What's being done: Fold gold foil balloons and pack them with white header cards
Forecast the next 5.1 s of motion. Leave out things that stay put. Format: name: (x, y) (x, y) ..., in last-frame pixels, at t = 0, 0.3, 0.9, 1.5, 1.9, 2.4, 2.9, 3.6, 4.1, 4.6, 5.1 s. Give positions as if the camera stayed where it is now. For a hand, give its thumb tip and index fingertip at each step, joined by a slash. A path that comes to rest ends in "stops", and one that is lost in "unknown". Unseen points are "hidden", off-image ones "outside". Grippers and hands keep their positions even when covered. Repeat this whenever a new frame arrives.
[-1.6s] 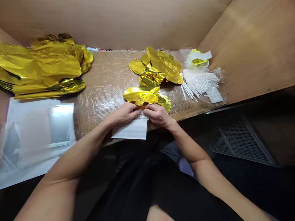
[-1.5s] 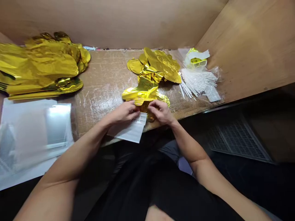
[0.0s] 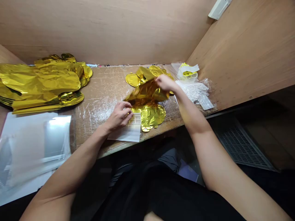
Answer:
white sticker label sheet: (127, 130) (128, 128) (133, 134) (133, 129) (133, 129) (135, 133) (136, 131) (128, 144) (127, 138) (133, 139) (135, 138)
gold foil balloon: (147, 92) (150, 83) (150, 83) (150, 83) (150, 83) (150, 83) (150, 83) (150, 83) (150, 83) hidden hidden
gold foil balloon: (150, 115) (150, 115) (150, 115) (150, 115) (150, 115) (150, 115) (150, 115) (145, 112) (145, 111) (154, 80) (150, 81)
left hand: (133, 114)/(131, 117) (132, 112)/(130, 115) (137, 120)/(134, 119) (134, 113)/(131, 113) (132, 108)/(128, 114) (133, 112)/(130, 117) (136, 112)/(132, 117) (138, 123)/(140, 124) (135, 119)/(135, 121) (140, 119)/(136, 123) (139, 121)/(135, 122)
right hand: (157, 80)/(157, 83) (138, 104)/(137, 95) (143, 117)/(147, 119) (142, 120)/(146, 120) (143, 116)/(148, 121) (143, 116)/(146, 121) (143, 117)/(145, 120) (146, 119)/(149, 121) (146, 119)/(150, 122) (176, 77)/(173, 81) (139, 116)/(138, 119)

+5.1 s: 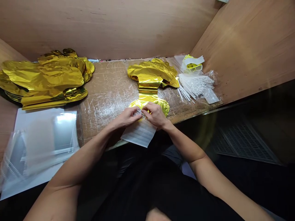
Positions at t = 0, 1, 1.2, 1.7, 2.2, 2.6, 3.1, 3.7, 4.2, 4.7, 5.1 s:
white sticker label sheet: (139, 131) (130, 140) (130, 141) (137, 127) (138, 127) (137, 128) (136, 128) (131, 133) (129, 135) (134, 132) (137, 123)
gold foil balloon: (148, 101) (149, 104) (149, 106) (153, 77) (153, 77) (153, 77) (153, 77) (153, 77) (153, 77) hidden hidden
gold foil balloon: hidden hidden hidden (149, 101) (149, 101) (149, 101) (149, 101) (147, 106) (148, 105) (157, 74) (154, 75)
left hand: (142, 115)/(139, 117) (141, 125)/(143, 125) (143, 123)/(144, 122) (140, 110)/(137, 111) (140, 107)/(137, 110) (139, 107)/(135, 111) (139, 109)/(134, 112) (139, 114)/(138, 116) (139, 116)/(140, 117) (143, 115)/(138, 118) (139, 106)/(135, 109)
right hand: (142, 111)/(142, 113) (149, 113)/(153, 116) (154, 97)/(159, 101) (142, 112)/(141, 114) (144, 109)/(142, 111) (143, 111)/(140, 111) (149, 107)/(150, 109) (151, 108)/(152, 111) (149, 117)/(151, 115) (173, 68)/(172, 80) (148, 116)/(148, 115)

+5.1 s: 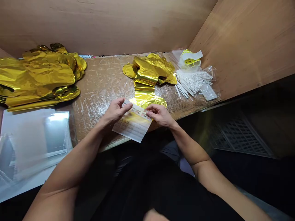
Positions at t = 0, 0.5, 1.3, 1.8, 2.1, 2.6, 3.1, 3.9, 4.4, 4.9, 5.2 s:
white sticker label sheet: (133, 123) (134, 124) (124, 137) (126, 134) (128, 140) (131, 124) (131, 124) (123, 138) (128, 119) (134, 121) (134, 126)
gold foil balloon: (146, 101) (146, 101) (145, 104) (144, 105) (143, 106) (148, 73) (148, 73) (148, 73) hidden hidden hidden
gold foil balloon: hidden hidden hidden hidden hidden (145, 102) (145, 102) (143, 104) (148, 73) stops
left hand: (134, 105)/(131, 108) (136, 109)/(132, 108) (135, 119)/(132, 120) (135, 120)/(132, 119) (139, 126)/(141, 124) (133, 108)/(128, 108) (133, 108)/(127, 107) (133, 120)/(131, 120) (128, 103)/(125, 102) (130, 101)/(126, 110) (134, 106)/(130, 108)
right hand: (144, 115)/(144, 114) (147, 114)/(142, 112) (146, 115)/(149, 117) (146, 110)/(151, 114) (146, 106)/(153, 109) (152, 102)/(151, 99) (148, 115)/(147, 116) (144, 114)/(147, 113) (169, 63)/(168, 67) (145, 105)/(148, 110) (146, 108)/(149, 115)

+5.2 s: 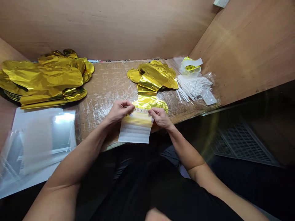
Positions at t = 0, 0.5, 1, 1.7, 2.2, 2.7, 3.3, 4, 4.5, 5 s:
white sticker label sheet: (136, 126) (136, 129) (133, 133) (125, 137) (128, 136) (130, 132) (132, 133) (129, 136) (126, 140) (127, 139)
gold foil balloon: (148, 103) (148, 103) (148, 103) (147, 107) (152, 91) stops
left hand: (137, 107)/(133, 109) (141, 111)/(137, 110) (140, 114)/(137, 113) (137, 120)/(133, 118) (139, 117)/(137, 115) (138, 113)/(134, 112) (140, 112)/(137, 115) (140, 116)/(139, 116) (139, 121)/(138, 120) (138, 120)/(134, 121)
right hand: (148, 110)/(151, 117) (149, 114)/(148, 114) (151, 114)/(149, 116) (147, 116)/(151, 118) (171, 77)/(170, 83) (151, 107)/(150, 109) (145, 117)/(143, 117) (142, 121)/(142, 123) (149, 116)/(154, 118) (148, 111)/(153, 115)

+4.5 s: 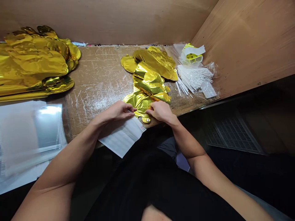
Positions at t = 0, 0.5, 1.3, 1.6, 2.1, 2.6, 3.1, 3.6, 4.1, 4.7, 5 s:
white sticker label sheet: (122, 136) (122, 135) (131, 125) (130, 125) (121, 135) (119, 134) (118, 138) (131, 125) (133, 127) (118, 140) (117, 142)
gold foil balloon: (141, 104) (143, 105) (149, 66) (149, 66) (149, 66) (149, 66) hidden hidden hidden hidden hidden
gold foil balloon: hidden hidden (145, 94) (145, 94) (143, 101) (143, 101) (154, 65) (148, 65) stops
gold foil balloon: hidden hidden hidden hidden hidden hidden (144, 96) (144, 96) (144, 96) (142, 102) (142, 102)
left hand: (135, 116)/(135, 114) (134, 115)/(130, 116) (133, 100)/(128, 105) (134, 101)/(130, 106) (135, 113)/(132, 115) (133, 111)/(134, 113) (136, 116)/(133, 118) (134, 99)/(129, 108) (134, 111)/(133, 110) (125, 122)/(125, 123) (126, 123)/(125, 124)
right hand: (147, 110)/(151, 112) (145, 105)/(150, 109) (139, 106)/(136, 103) (136, 105)/(136, 107) (147, 109)/(149, 112) (144, 111)/(147, 112) (177, 58)/(176, 68) (132, 104)/(133, 106) (136, 104)/(137, 107) (141, 111)/(146, 113) (141, 110)/(145, 112)

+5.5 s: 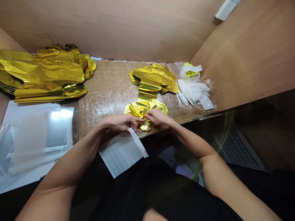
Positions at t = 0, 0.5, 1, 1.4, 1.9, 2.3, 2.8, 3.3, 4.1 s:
white sticker label sheet: (123, 152) (135, 136) (129, 134) (127, 135) (120, 143) (119, 144) (118, 132) (138, 121) (142, 123)
gold foil balloon: (146, 109) (154, 80) (154, 80) (154, 80) (154, 80) (154, 80) hidden hidden hidden
gold foil balloon: hidden (151, 109) (151, 109) (151, 109) (146, 111) (146, 110) (151, 102) (154, 79) (154, 79)
left hand: (134, 134)/(134, 136) (135, 118)/(134, 117) (139, 115)/(140, 113) (139, 117)/(136, 121) (137, 124)/(135, 127) (135, 125)/(134, 128) (128, 111)/(126, 114) (126, 110)/(129, 111) (142, 116)/(138, 113)
right hand: (145, 117)/(150, 121) (169, 88)/(168, 95) (144, 118)/(144, 119) (144, 120)/(141, 120) (148, 118)/(149, 121) (147, 118)/(150, 117) (158, 89)/(159, 95) (151, 112)/(149, 115) (156, 118)/(154, 114)

